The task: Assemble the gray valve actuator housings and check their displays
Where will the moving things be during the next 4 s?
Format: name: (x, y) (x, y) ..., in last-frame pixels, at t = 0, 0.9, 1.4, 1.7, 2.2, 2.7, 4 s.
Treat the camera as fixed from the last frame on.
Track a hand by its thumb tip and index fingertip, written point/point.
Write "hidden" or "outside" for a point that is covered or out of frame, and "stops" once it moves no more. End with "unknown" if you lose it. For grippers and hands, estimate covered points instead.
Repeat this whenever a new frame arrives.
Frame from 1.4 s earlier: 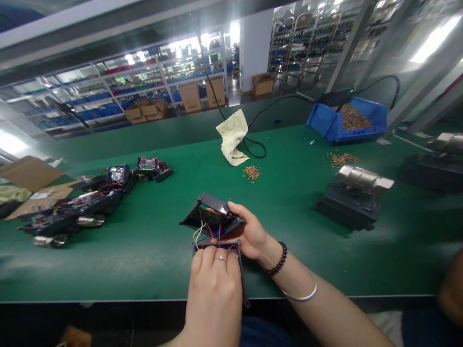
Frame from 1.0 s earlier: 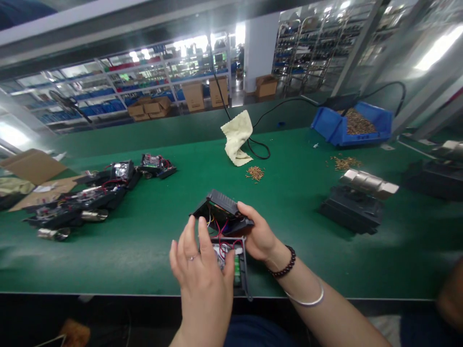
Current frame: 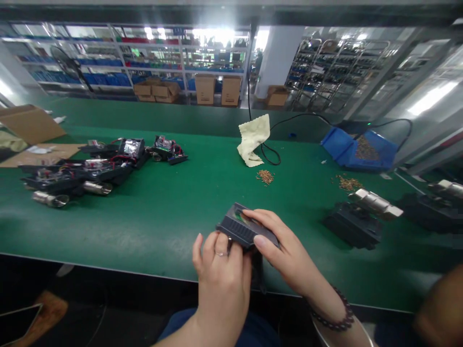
gray valve actuator with display: (245, 234) (239, 257) (239, 257) (239, 259) (239, 275) (242, 302) (241, 279)
left hand: (237, 250)/(242, 242) (236, 283)/(218, 225) (237, 283)/(221, 224) (239, 295)/(220, 225) (220, 273)/(219, 241) (223, 341)/(222, 272) (234, 261)/(232, 251)
right hand: (251, 236)/(241, 216) (245, 285)/(235, 242) (245, 280)/(235, 244) (247, 282)/(235, 248) (247, 299)/(233, 270) (253, 342)/(240, 281) (254, 277)/(241, 259)

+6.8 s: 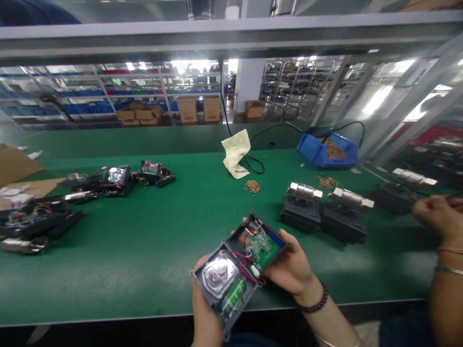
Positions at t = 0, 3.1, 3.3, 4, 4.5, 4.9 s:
gray valve actuator with display: (239, 268) (178, 271) (180, 259) (240, 237) (242, 229) (249, 217)
left hand: (206, 262)/(212, 256) (182, 266)/(194, 255) (177, 274)/(187, 267) (228, 269)/(221, 252) (195, 241)/(214, 236) (244, 228)/(236, 220)
right hand: (278, 226)/(247, 228) (222, 259)/(207, 227) (219, 270)/(202, 224) (244, 205)/(232, 214) (245, 203)/(235, 212) (244, 205)/(230, 213)

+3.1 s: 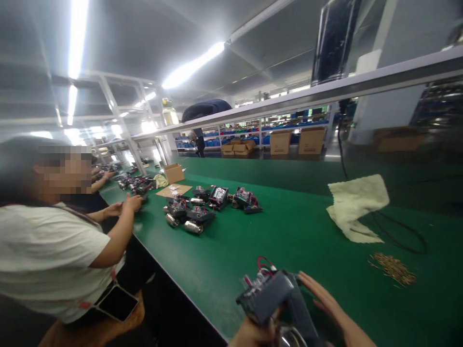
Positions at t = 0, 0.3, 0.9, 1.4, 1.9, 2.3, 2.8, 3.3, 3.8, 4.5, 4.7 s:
gray valve actuator with display: (279, 304) (270, 296) (340, 338) (346, 336) (357, 340) (358, 340) (350, 311) (351, 310) (349, 315) (375, 340) outside
left hand: (265, 303)/(278, 302) (262, 307)/(271, 309) outside/(313, 329) (284, 286)/(311, 297) (379, 320)/(359, 298) (335, 291)/(357, 329) outside (368, 336)/outside outside/(378, 346) (360, 346)/(322, 288) (356, 346)/(328, 294)
right hand: (315, 341)/(295, 279) outside/(290, 272) (373, 284)/(344, 284) (374, 282)/(351, 285) (371, 284)/(340, 281) (369, 284)/(340, 283) (365, 283)/(346, 287) (368, 284)/(350, 286) (366, 287)/(345, 283) (424, 319)/(371, 301) outside/(387, 311)

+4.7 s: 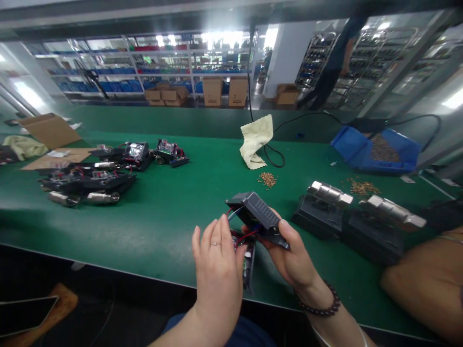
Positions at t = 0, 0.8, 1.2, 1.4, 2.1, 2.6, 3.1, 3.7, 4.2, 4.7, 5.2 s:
gray valve actuator with display: (251, 231) (236, 242) (233, 242) (234, 245) (232, 254) (235, 252) (235, 251) (234, 252) (238, 260) (234, 264) (229, 259)
left hand: (236, 239)/(223, 215) (230, 248)/(248, 233) (240, 262)/(252, 241) (225, 269)/(233, 248) (217, 274)/(215, 221) (227, 270)/(223, 228) (233, 269)/(225, 228) (218, 259)/(222, 225) (244, 275)/(251, 245) (226, 264)/(223, 218) (219, 279)/(220, 226)
right hand: (276, 217)/(255, 210) (239, 253)/(240, 220) (236, 257)/(238, 222) (238, 258)/(238, 224) (229, 279)/(236, 234) (236, 270)/(237, 232) (240, 264)/(236, 228) (238, 280)/(240, 234) (244, 306)/(253, 251) (234, 300)/(241, 248) (236, 285)/(234, 242)

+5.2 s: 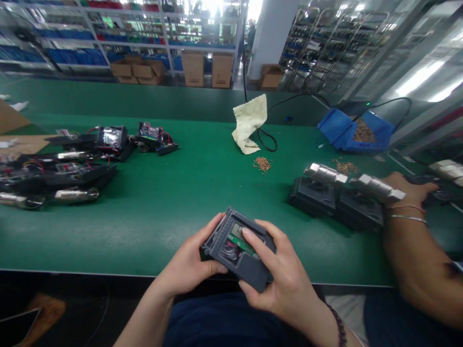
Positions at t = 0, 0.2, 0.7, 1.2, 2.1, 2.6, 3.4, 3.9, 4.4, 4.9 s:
gray valve actuator with display: (237, 249) (238, 249) (250, 242) (247, 248) (243, 249) (242, 247) (238, 282) (236, 272) (240, 262) (247, 247)
left hand: (228, 269)/(222, 215) (230, 270)/(225, 215) (230, 251)/(218, 230) (235, 270)/(247, 246) (235, 272)/(214, 234) (236, 269)/(214, 238) (213, 312)/(213, 248) (230, 269)/(215, 228) (221, 289)/(208, 218) (224, 279)/(235, 217)
right hand: (247, 273)/(244, 232) (248, 271)/(242, 230) (280, 271)/(265, 221) (260, 285)/(256, 227) (244, 269)/(245, 231) (243, 265)/(241, 227) (251, 325)/(236, 261) (248, 299)/(241, 243) (253, 284)/(245, 230) (260, 277)/(252, 219)

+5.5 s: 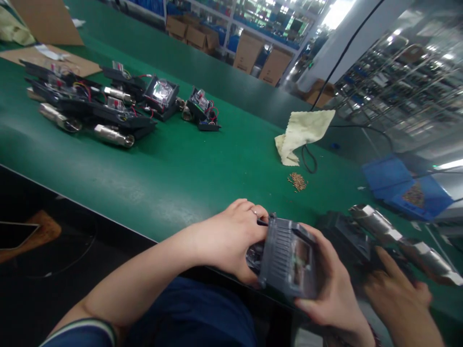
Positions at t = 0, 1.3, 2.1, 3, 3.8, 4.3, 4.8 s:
gray valve actuator with display: (282, 257) (270, 256) (272, 245) (269, 270) (264, 307) (251, 276) (224, 259)
left hand: (255, 284)/(272, 247) (259, 300)/(250, 206) (268, 288)/(251, 201) (260, 267)/(247, 224) (237, 320)/(256, 279) (242, 279)/(237, 247) (196, 245)/(201, 247)
right hand: (295, 279)/(298, 231) (275, 279)/(281, 228) (277, 269)/(279, 223) (276, 294)/(283, 239) outside/(265, 277) (263, 323)/(261, 257) (236, 302)/(250, 237)

